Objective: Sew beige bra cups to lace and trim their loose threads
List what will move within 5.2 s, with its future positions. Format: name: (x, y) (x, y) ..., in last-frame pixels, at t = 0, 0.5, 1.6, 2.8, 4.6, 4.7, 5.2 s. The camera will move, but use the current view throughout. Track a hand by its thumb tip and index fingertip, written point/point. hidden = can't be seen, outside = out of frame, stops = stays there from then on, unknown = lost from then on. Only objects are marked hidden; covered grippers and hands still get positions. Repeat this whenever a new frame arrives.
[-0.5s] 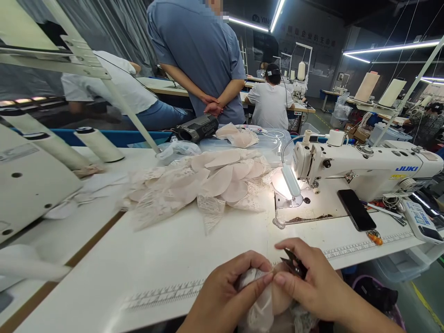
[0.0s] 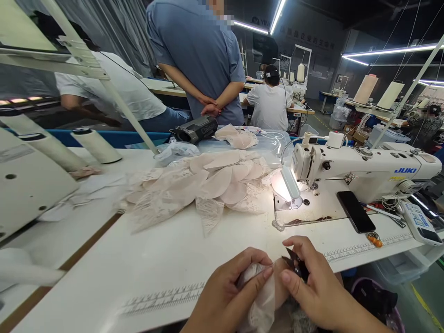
beige bra cup with lace: (265, 298) (263, 300) (259, 301) (269, 291) (263, 285) stops
metal thread snips: (296, 265) (284, 268) (283, 269) (326, 241) stops
left hand: (271, 268)/(270, 277) (268, 270)/(270, 280) (266, 270)/(268, 281) (268, 257)/(269, 256) (271, 279)/(270, 249) (275, 271)/(268, 266) (274, 270)/(265, 270)
right hand: (283, 271)/(281, 257) (287, 273)/(277, 265) (282, 276)/(274, 269) (279, 266)/(279, 264) (279, 271)/(278, 282) (283, 260)/(279, 268) (297, 239)/(295, 238)

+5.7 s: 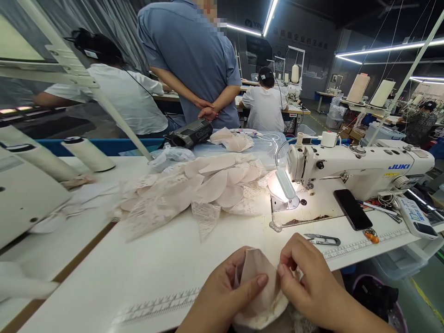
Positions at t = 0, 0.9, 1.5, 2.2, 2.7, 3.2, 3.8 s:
beige bra cup with lace: (260, 287) (235, 292) (267, 294) (250, 298) (289, 273) (259, 275) (269, 276)
left hand: (275, 272)/(262, 278) (241, 243)/(239, 254) (270, 259)/(263, 269) (260, 257)/(250, 271) (241, 257)/(237, 262) (261, 251)/(266, 242) (258, 249)/(264, 248)
right hand: (283, 266)/(285, 274) (294, 306)/(294, 305) (266, 280)/(271, 277) (296, 238)/(303, 246) (295, 234)/(298, 237) unknown

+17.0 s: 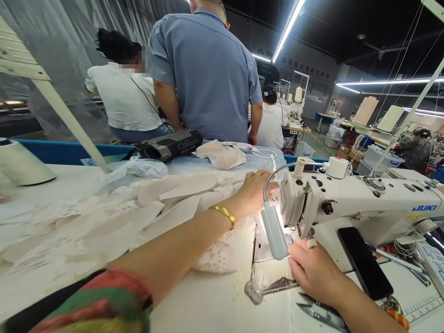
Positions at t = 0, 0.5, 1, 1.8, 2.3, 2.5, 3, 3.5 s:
beige bra cup with lace: hidden hidden hidden hidden (247, 226) (208, 317) hidden outside
right hand: (295, 259)/(293, 269) (295, 259)/(292, 269) (295, 259)/(286, 262) (297, 258)/(288, 263) (298, 300)/(284, 270) (303, 294)/(289, 272) unknown

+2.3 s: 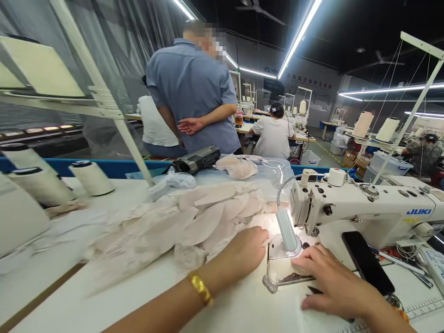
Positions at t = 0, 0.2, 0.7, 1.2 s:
beige bra cup with lace: (262, 228) (238, 294) outside outside
left hand: (265, 249)/(259, 259) (234, 286)/(227, 298) outside outside
right hand: (307, 295)/(294, 267) (311, 288)/(298, 268) outside outside

